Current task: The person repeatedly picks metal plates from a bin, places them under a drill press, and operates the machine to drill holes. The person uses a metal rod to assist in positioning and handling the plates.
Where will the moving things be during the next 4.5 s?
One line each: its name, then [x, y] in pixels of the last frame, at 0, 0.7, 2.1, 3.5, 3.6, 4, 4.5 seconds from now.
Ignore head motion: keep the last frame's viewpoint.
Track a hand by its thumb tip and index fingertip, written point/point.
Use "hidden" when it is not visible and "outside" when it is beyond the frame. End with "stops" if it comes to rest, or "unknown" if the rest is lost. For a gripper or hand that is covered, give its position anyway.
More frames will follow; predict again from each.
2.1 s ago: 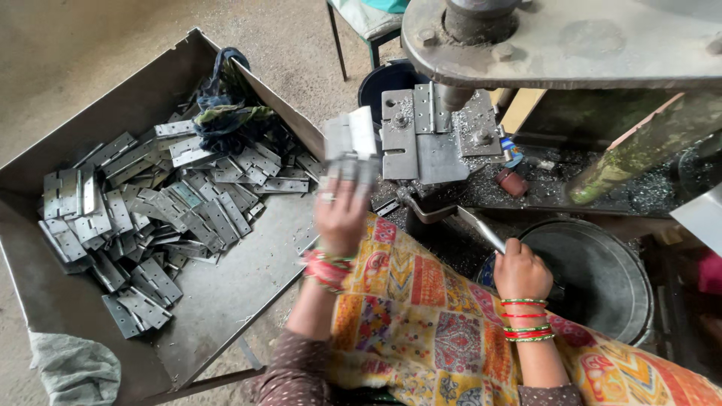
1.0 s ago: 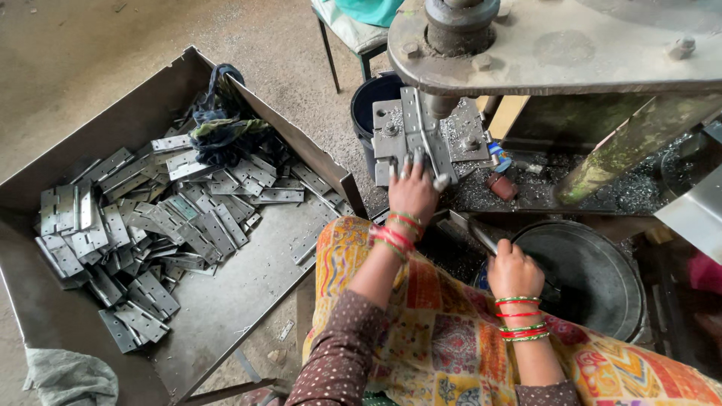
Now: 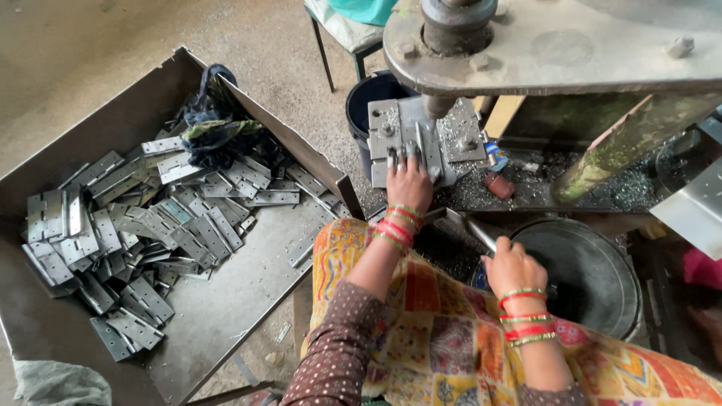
steel hinge plate: [422, 150] [422, 124] [430, 152] [426, 156] [425, 156] [426, 159] [426, 152]
left hand: [422, 172]/[418, 169] [427, 157]/[423, 153] [433, 194]/[426, 193] [445, 179]/[425, 163] [441, 177]/[424, 163] [434, 183]/[419, 170] [430, 179]/[421, 165]

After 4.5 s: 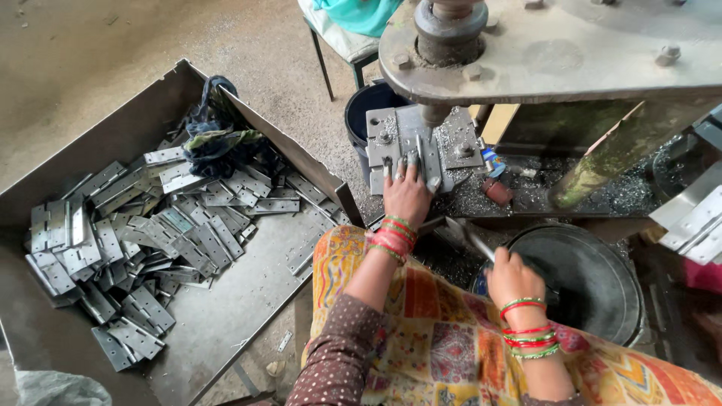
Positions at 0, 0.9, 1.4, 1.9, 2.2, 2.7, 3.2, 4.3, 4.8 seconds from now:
steel hinge plate: [421, 158] [414, 132] [414, 120] [408, 122] [408, 122] [408, 122] [408, 122] [408, 122] hidden
steel hinge plate: hidden hidden hidden [212, 232] [214, 233] [232, 236] [302, 193] [416, 163] [413, 151]
drill press lever handle: [477, 242] [472, 246] [474, 244] [494, 237] [493, 238] [490, 236] [476, 248] [465, 254] [464, 252]
left hand: [426, 184]/[417, 171] [418, 165]/[416, 163] [417, 176]/[416, 178] [246, 236]/[223, 235] [244, 236]/[212, 239] [237, 249]/[235, 250] [294, 209]/[289, 205] [422, 196]/[410, 188] [416, 176]/[410, 174]
right hand: [490, 273]/[503, 266] [483, 280]/[497, 263] [495, 277]/[504, 271] [517, 265]/[529, 266] [516, 267]/[526, 268] [508, 258]/[522, 264] [486, 266]/[500, 266] [476, 279]/[494, 271] [481, 273]/[492, 270]

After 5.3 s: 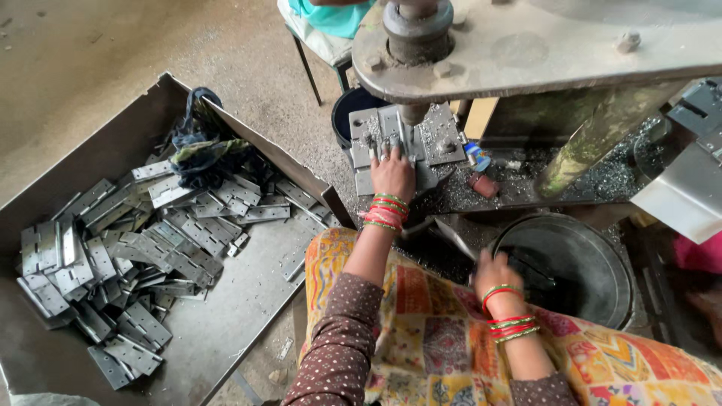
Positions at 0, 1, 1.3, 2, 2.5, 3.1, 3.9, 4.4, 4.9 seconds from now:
steel hinge plate: [400, 133] [405, 158] [429, 184] [407, 165] [405, 156] [400, 145] [395, 124] [400, 121] [400, 121]
drill press lever handle: [458, 241] [462, 232] [459, 231] [465, 236] [462, 244] [459, 245] [471, 240] [485, 244] [489, 239]
left hand: [405, 164]/[403, 165] [412, 192]/[408, 188] [413, 197]/[413, 189] [419, 190]/[402, 173] [416, 181]/[401, 168] [407, 178]/[400, 175] [399, 159]/[398, 159] [399, 168]/[394, 150] [287, 152]/[289, 133]
right hand: [474, 266]/[487, 258] [480, 253]/[488, 248] [480, 252]/[487, 248] [480, 252]/[489, 250] [472, 272]/[488, 261] [471, 281]/[483, 261] [488, 269]/[490, 257] [494, 269]/[503, 252] [497, 266]/[511, 245]

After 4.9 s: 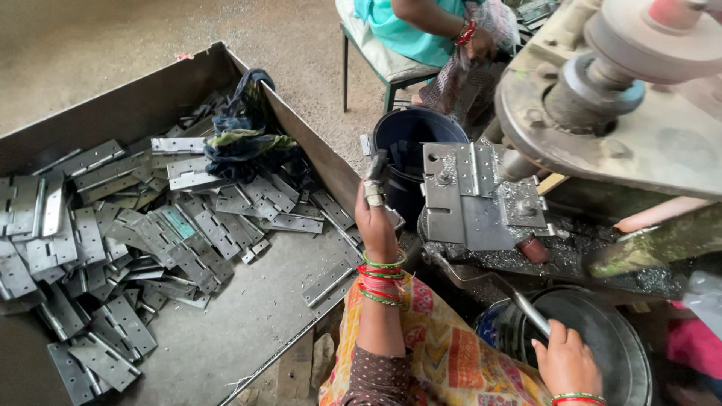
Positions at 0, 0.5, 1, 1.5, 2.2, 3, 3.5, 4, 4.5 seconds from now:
drill press lever handle: [530, 312] [535, 311] [536, 315] [535, 312] [531, 314] [523, 315] [524, 316] [519, 322] [539, 325]
left hand: [374, 186]/[378, 163] [375, 171]/[392, 146] [378, 158]/[399, 139] [385, 164]/[402, 147] [403, 174]/[410, 155] [374, 164]/[395, 145] [367, 176]/[383, 158] [369, 193]/[384, 172] [379, 183]/[387, 177]
right hand: [536, 343]/[554, 325] [540, 348]/[566, 338] [541, 355]/[571, 344] [544, 351]/[572, 347] [537, 344]/[560, 342] [578, 335]/[551, 336] [569, 333]/[546, 330] [558, 343]/[537, 339] [581, 345]/[554, 334]

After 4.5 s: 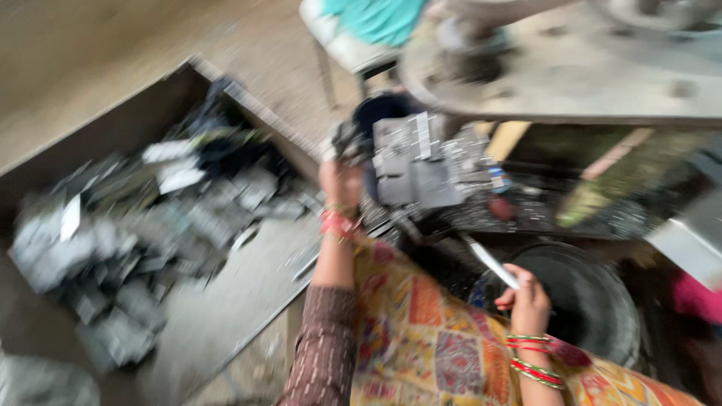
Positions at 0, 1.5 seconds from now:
left hand: [328, 152]/[335, 146] [304, 39]/[304, 35]
right hand: [527, 274]/[507, 270] [540, 273]/[524, 268]

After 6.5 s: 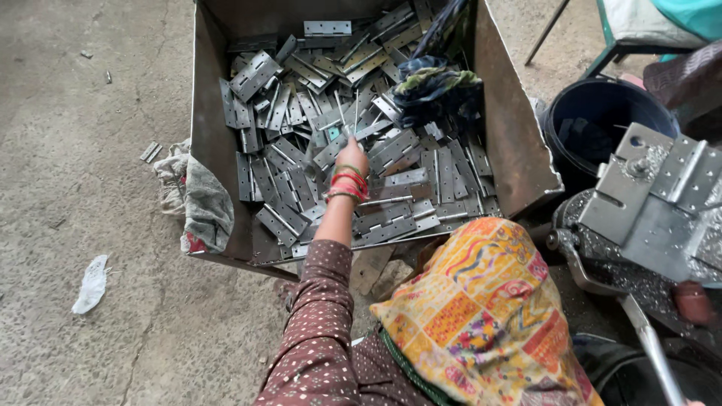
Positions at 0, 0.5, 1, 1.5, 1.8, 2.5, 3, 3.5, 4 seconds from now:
drill press lever handle: [651, 345] [649, 347] [658, 359] [657, 363] [662, 357] stops
bent thin metal rod: [349, 117] [328, 205] [594, 157] [641, 131] stops
left hand: [357, 151]/[351, 143] [322, 239]/[316, 221] [496, 164]/[482, 139] [490, 112]/[492, 109] [409, 241]/[407, 223] [390, 205]/[391, 178] [398, 225]/[386, 198] [404, 228]/[390, 201] [408, 166]/[397, 141]
right hand: [699, 386]/[666, 387] [691, 399]/[659, 397] outside/[667, 402] outside/[667, 404] outside/[675, 403] outside/[675, 399] outside/[679, 399] outside/[679, 399] outside/[674, 400]

